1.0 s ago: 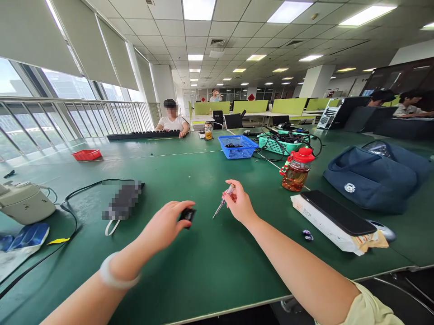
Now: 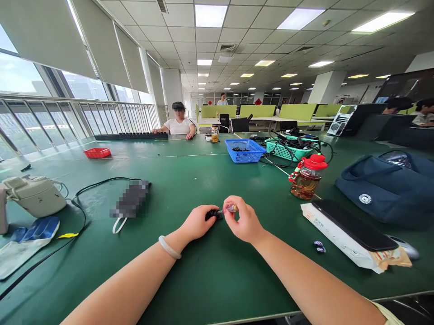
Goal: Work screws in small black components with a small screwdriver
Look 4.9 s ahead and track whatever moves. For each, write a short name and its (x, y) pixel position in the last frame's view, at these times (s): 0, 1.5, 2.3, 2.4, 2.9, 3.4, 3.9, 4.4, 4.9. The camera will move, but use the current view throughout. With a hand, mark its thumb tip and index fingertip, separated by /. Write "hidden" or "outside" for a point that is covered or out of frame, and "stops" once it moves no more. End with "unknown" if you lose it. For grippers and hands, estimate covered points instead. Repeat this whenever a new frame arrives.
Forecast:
small clear-handled screwdriver: (229, 209) (226, 229) (232, 216) (232, 211) (229, 218) (228, 220) (215, 236) (225, 225) (222, 227)
right hand: (227, 210)/(224, 205) (216, 228)/(223, 233) (223, 216)/(226, 224) (229, 203)/(228, 216) (222, 215)/(228, 227) (221, 217)/(225, 227) (208, 237)/(217, 242) (220, 221)/(225, 231) (217, 226)/(226, 235)

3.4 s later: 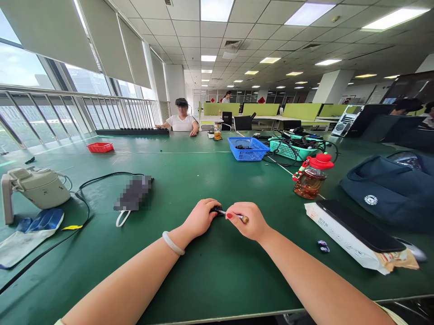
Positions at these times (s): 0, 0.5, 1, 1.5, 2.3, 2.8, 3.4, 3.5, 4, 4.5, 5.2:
small clear-handled screwdriver: (233, 216) (220, 231) (229, 220) (227, 222) (231, 221) (235, 209) (236, 209) (235, 212) (235, 213) (237, 208) (234, 214)
right hand: (227, 213)/(230, 223) (213, 233)/(221, 238) (225, 217)/(230, 227) (222, 221)/(230, 231) (224, 217)/(228, 227) (232, 198)/(232, 216) (230, 204)/(230, 217) (229, 206)/(230, 219) (226, 210)/(229, 221) (230, 202)/(232, 215) (226, 209)/(231, 220)

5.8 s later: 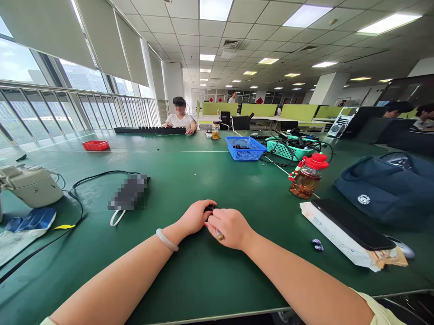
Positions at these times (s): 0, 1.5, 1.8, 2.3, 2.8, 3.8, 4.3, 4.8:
small clear-handled screwdriver: (216, 229) (222, 226) (219, 229) (230, 212) (227, 219) (226, 218) (223, 223) (223, 219)
right hand: (210, 223)/(215, 229) (214, 223)/(221, 229) (210, 228)/(217, 231) (224, 206)/(228, 220) (220, 215)/(226, 226) (220, 214)/(225, 225) (216, 219)/(221, 227) (215, 216)/(220, 226)

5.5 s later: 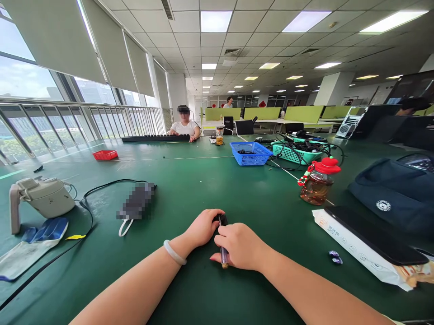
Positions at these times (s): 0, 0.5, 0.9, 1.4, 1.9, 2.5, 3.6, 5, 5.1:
small clear-handled screwdriver: (223, 246) (228, 239) (231, 241) (233, 233) (238, 229) (236, 233) (244, 203) (242, 208) (243, 207)
right hand: (212, 257)/(224, 248) (220, 236)/(229, 242) (226, 238)/(232, 245) (227, 235)/(232, 237) (229, 227)/(236, 236) (226, 230)/(235, 237) (250, 193)/(252, 200) (244, 200)/(248, 206) (244, 199)/(248, 206)

